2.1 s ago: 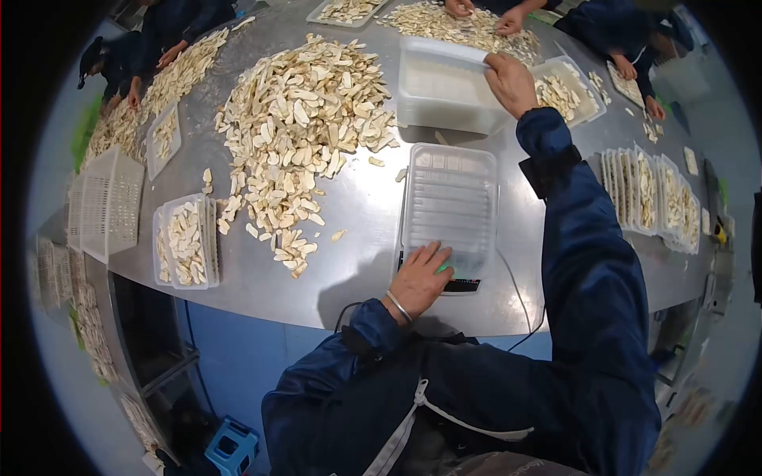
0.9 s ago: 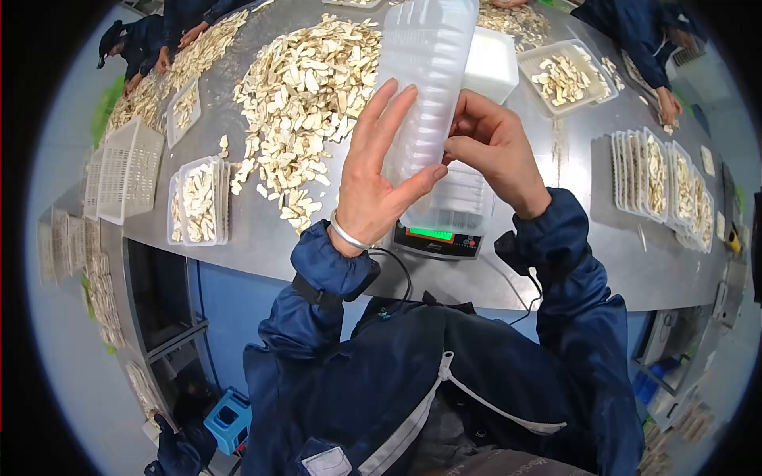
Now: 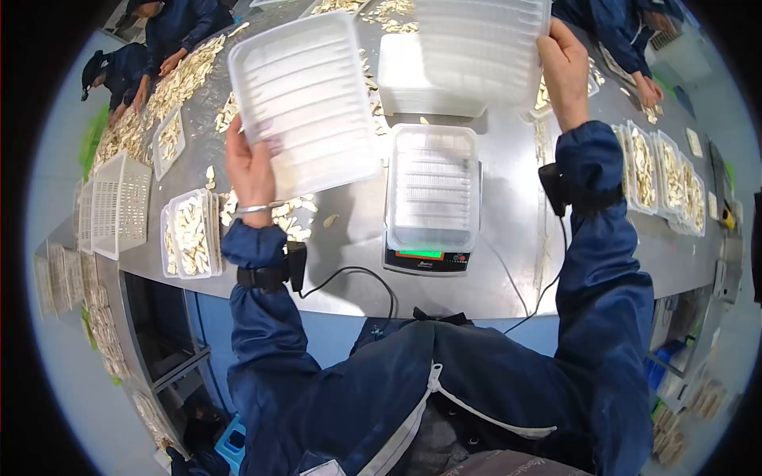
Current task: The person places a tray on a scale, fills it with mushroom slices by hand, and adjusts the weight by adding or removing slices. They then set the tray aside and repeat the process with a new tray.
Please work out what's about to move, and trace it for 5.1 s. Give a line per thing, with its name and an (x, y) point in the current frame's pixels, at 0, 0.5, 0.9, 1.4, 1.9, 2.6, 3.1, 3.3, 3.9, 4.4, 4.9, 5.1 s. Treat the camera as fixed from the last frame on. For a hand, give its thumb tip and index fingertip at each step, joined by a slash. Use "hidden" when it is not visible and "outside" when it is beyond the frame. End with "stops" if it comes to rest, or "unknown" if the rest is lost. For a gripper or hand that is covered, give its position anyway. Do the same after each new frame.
clear ribbed plastic tray: (305, 107) (326, 185) (430, 180) (437, 179) (434, 177) (434, 177) (434, 177) (434, 177) (434, 177) (434, 177) (434, 177) (440, 176)
clear ribbed plastic tray: (483, 42) (431, 60) (432, 68) stops
clear tray of mushroom slices: (170, 240) (170, 240) (170, 240) (170, 240) (170, 240) (170, 240) (170, 240) (170, 240) (170, 243) (150, 231) (295, 178) (424, 169)
left hand: (259, 143)/(244, 114) (265, 177)/(270, 166) (416, 131)/(423, 125) (373, 148)/(381, 134) (299, 275)/(298, 265) (240, 283)/(240, 280) (194, 274)/(200, 280) (195, 273)/(200, 279) (177, 269)/(181, 275) (157, 268)/(158, 268) (232, 221)/(233, 220) (340, 184)/(336, 187)
right hand: (536, 40)/(528, 33) (443, 87)/(438, 77) (540, 177)/(540, 167) (479, 255)/(489, 226) (464, 248)/(480, 217) (510, 239)/(522, 220) (430, 244)/(432, 222) (428, 255)/(429, 233) (424, 273)/(421, 250) (433, 266)/(429, 249) (478, 206)/(470, 194) (508, 189)/(501, 181)

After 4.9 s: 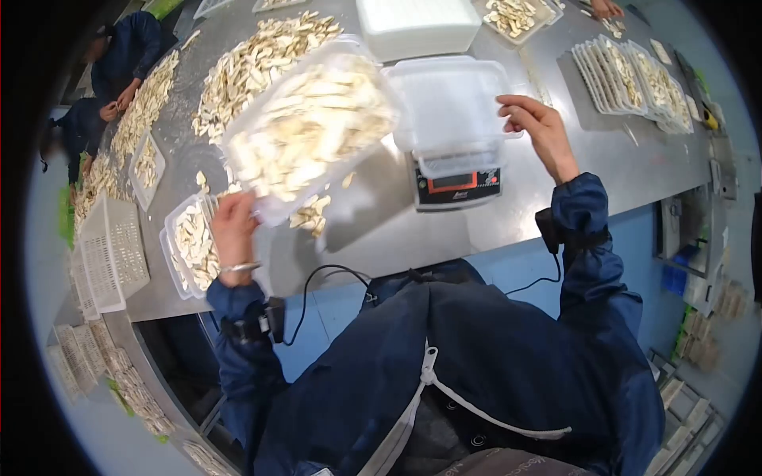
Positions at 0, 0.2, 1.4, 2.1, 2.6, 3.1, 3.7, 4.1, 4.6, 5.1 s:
clear ribbed plastic tray: (457, 158) (457, 158) (457, 158) (457, 158) (513, 108) (458, 104) stops
clear ribbed plastic tray: (452, 104) (455, 102) outside outside stops
clear tray of mushroom slices: (312, 129) (449, 87) (461, 95) (432, 100) (412, 104) (396, 118) stops
double handful of mushroom slices: hidden hidden hidden hidden hidden (294, 179) (294, 179) (288, 157) (288, 132) (282, 114)
left hand: (248, 195)/(249, 194) (369, 116)/(365, 121) (391, 117)/(383, 95) (364, 138)/(363, 131) (349, 144)/(346, 135) (366, 148)/(355, 142) (247, 203)/(223, 208) (263, 167)/(221, 152) (275, 157)/(231, 128) (268, 131)/(241, 110)
right hand: (512, 110)/(498, 102) (530, 93)/(520, 88) (508, 8)/(510, 10) (510, 119)/(506, 109) (551, 102)/(548, 90) (481, 60)/(464, 52) (343, 245)/(323, 242) (304, 162)/(294, 135) (301, 141)/(303, 103) (285, 126)/(290, 92)

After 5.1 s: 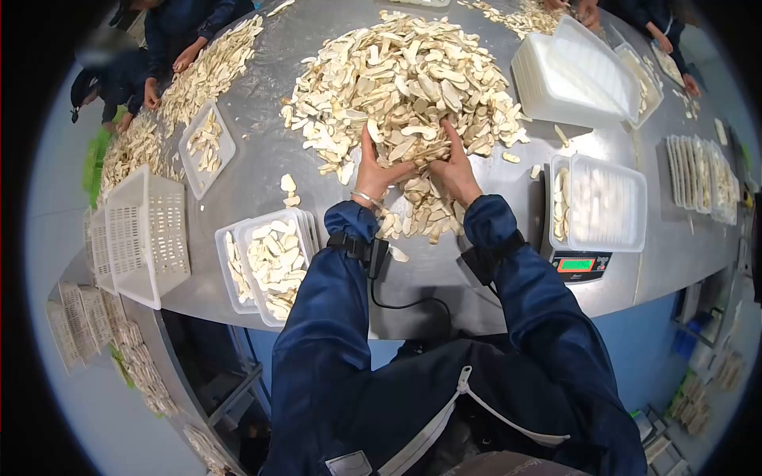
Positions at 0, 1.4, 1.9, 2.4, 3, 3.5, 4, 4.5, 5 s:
double handful of mushroom slices: (411, 137) (606, 186) (600, 203) stops
small bunch of mushroom slices: hidden hidden hidden hidden hidden hidden (617, 247) (440, 215) (606, 232)
left hand: (414, 165)/(372, 121) (615, 225)/(634, 190) (601, 196)/(614, 189) (598, 225)/(607, 213) (518, 196)/(521, 174) (620, 228)/(632, 216) (620, 224)/(623, 226) (427, 175)/(444, 172) (611, 231)/(614, 224)
right hand: (433, 163)/(441, 122) (637, 229)/(650, 201) (674, 239)/(672, 224) (668, 273)/(668, 259) (658, 256)/(664, 238) (647, 223)/(647, 211) (664, 250)/(668, 236) (670, 254)/(669, 243) (628, 266)/(635, 253)

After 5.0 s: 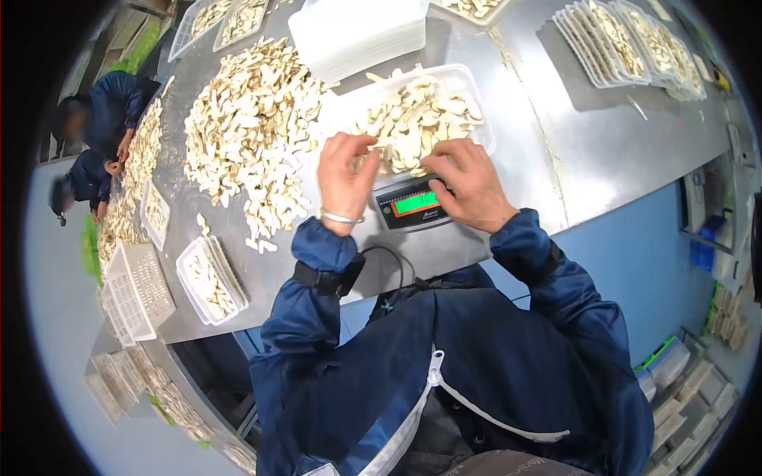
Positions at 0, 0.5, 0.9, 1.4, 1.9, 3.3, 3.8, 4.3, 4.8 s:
clear ribbed plastic tray: (417, 121) (417, 121) (417, 121) (417, 121) (417, 121) (417, 121) (406, 129) (454, 110) (634, 30)
clear tray of mushroom slices: hidden hidden hidden hidden hidden hidden (419, 121) (486, 110) (632, 34)
double handful of mushroom slices: (417, 120) (417, 120) (417, 120) (417, 120) (417, 120) (417, 120) (403, 132) (448, 113) (633, 29)
small bunch of mushroom slices: (363, 158) (325, 160) (295, 162) (299, 208) (286, 230) hidden hidden hidden hidden
single mushroom slice: hidden (455, 127) (520, 124) (494, 156) (425, 170) hidden hidden hidden hidden
left hand: (374, 154)/(374, 145) (398, 155)/(392, 146) (280, 159)/(285, 152) (286, 199)/(294, 195) (259, 216)/(287, 205) (425, 138)/(415, 93) (331, 155)/(300, 132) (340, 130)/(340, 116) (377, 114)/(376, 100)
right hand: (441, 181)/(431, 162) (457, 125)/(457, 120) (524, 108)/(520, 105) (496, 138)/(493, 132) (430, 180)/(425, 169) (479, 126)/(478, 105) (480, 119)/(471, 115) (516, 133)/(515, 130) (655, 83)/(653, 82)

